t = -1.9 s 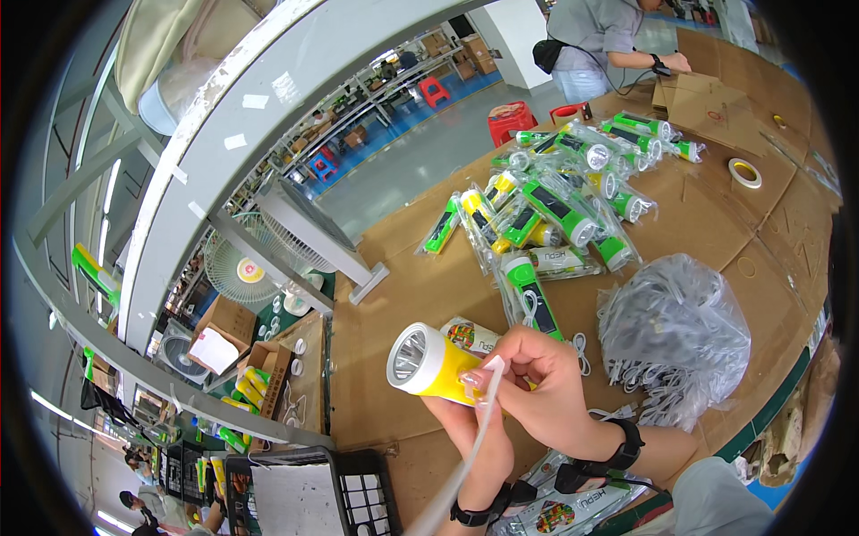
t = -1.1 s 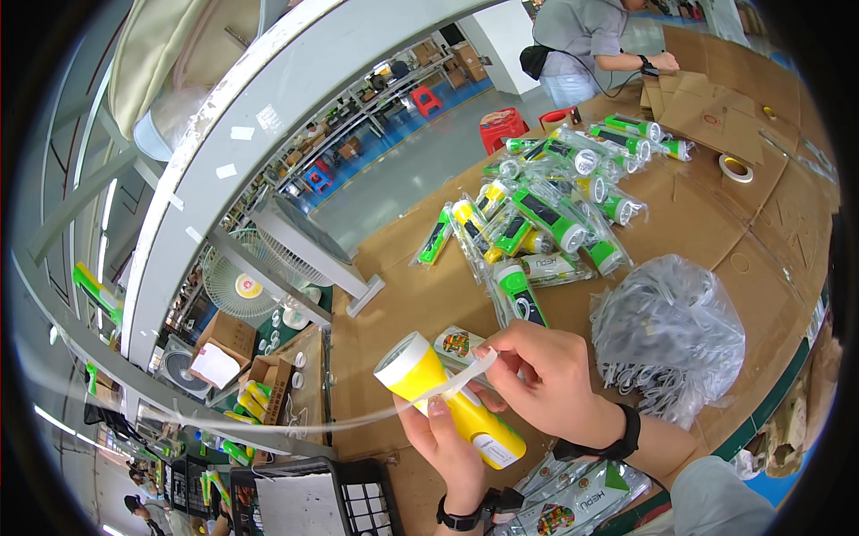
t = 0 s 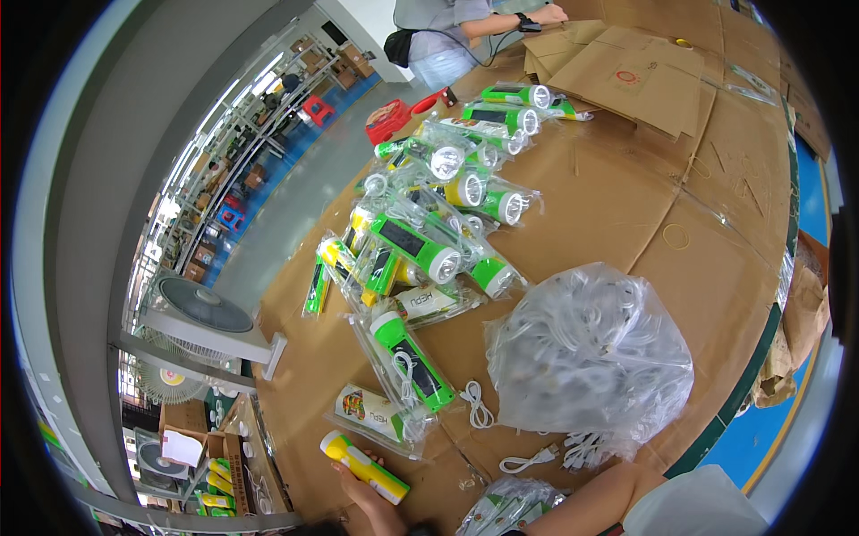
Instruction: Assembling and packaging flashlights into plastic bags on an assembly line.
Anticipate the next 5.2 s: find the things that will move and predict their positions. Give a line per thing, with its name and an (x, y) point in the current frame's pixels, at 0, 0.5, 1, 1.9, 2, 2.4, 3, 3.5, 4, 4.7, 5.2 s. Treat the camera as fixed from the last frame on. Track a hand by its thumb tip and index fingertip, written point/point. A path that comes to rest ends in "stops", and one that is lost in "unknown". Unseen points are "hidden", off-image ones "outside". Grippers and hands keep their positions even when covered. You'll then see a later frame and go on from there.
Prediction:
long white label strip: hidden hidden hidden hidden hidden hidden hidden (184, 508) (215, 460) (257, 472) (269, 482)
green flashlight in printed plastic bag: (434, 300) (434, 300) (434, 300) (420, 312) (414, 313) (390, 325) (416, 346) stops
left hand: (329, 463)/(351, 446) (341, 459)/(359, 444) (344, 468)/(314, 460) (417, 325)/(403, 316) (411, 323)/(399, 319) (381, 332)/(376, 324) outside/(379, 528) outside outside/(427, 529) stops

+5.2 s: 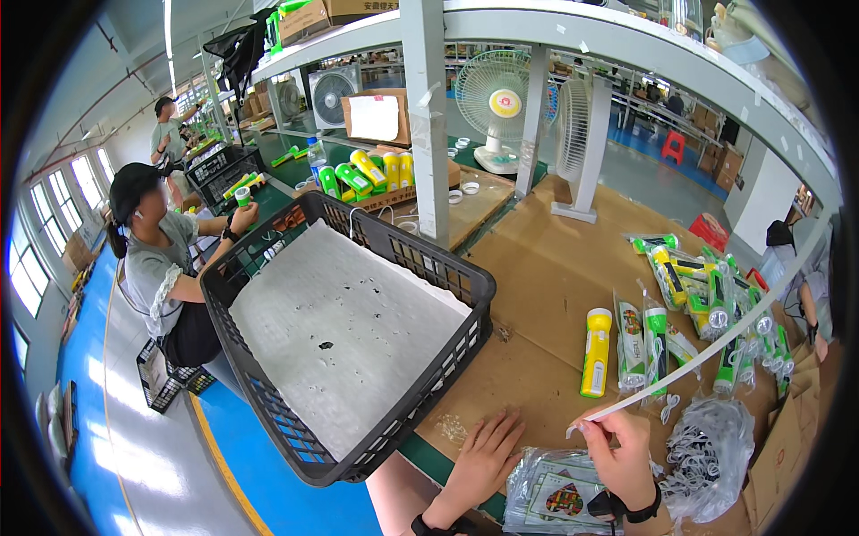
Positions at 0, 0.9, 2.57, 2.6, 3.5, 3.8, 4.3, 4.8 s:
long white label strip: (752, 316) (755, 310) (766, 401) (763, 384) (792, 361) (799, 369) (783, 308) (728, 309)
right hand: (582, 425)/(581, 426) (578, 428)/(577, 423) (673, 367)/(671, 370) (675, 368)/(674, 371) (753, 339)/(745, 342) (745, 338)/(737, 338) (744, 334)/(734, 347) (680, 337)/(678, 347)

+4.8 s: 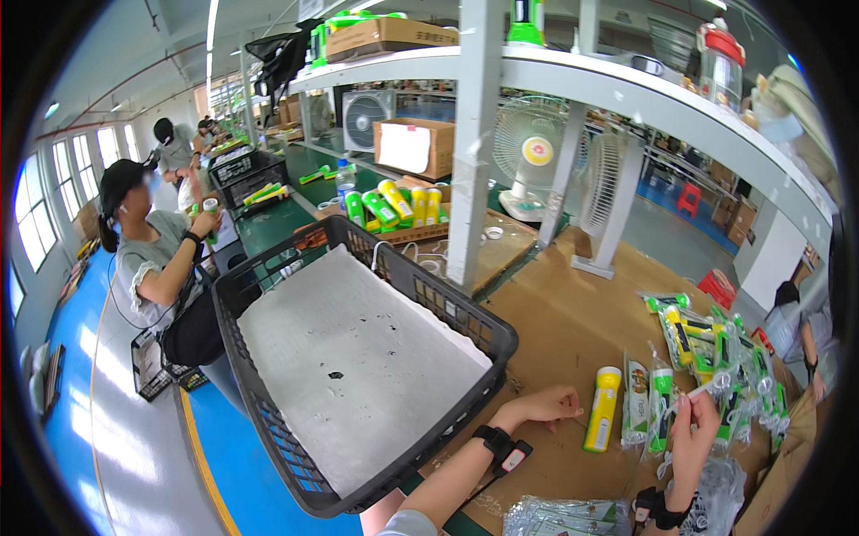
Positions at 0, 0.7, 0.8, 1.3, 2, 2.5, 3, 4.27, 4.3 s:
long white label strip: (732, 373) (759, 356) (762, 356) (765, 349) (760, 356) (762, 354) (777, 384) (771, 356) (773, 362)
left hand: (579, 412)/(569, 411) (571, 391)/(576, 392) (571, 392)/(575, 393) (569, 395)/(573, 393) stops
right hand: (684, 398)/(680, 408) (680, 400)/(675, 410) (679, 401)/(675, 410) (671, 406)/(673, 410) (670, 407)/(672, 409) (668, 413)/(672, 406) (681, 407)/(688, 393) (666, 413)/(674, 403) (666, 415)/(673, 406)

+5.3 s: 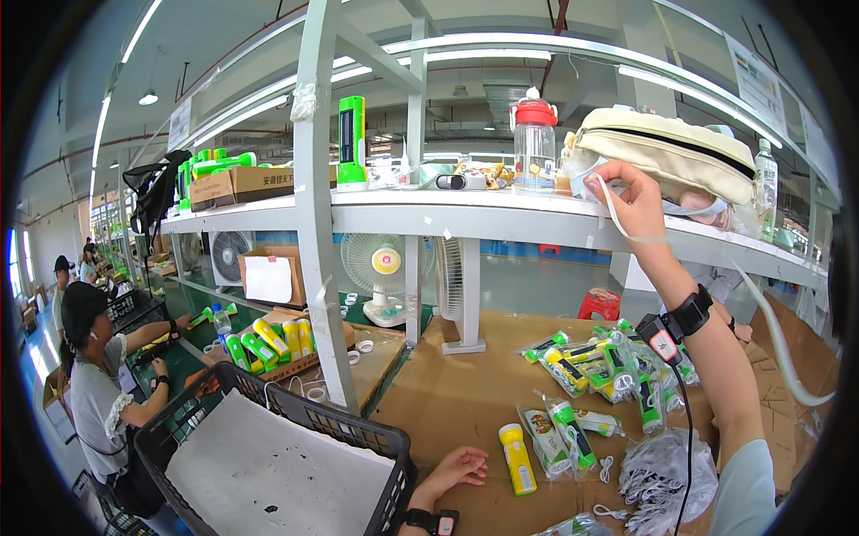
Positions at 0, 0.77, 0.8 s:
right hand: (591, 185)/(593, 185) (591, 485)/(589, 462) (569, 531)/(563, 510)

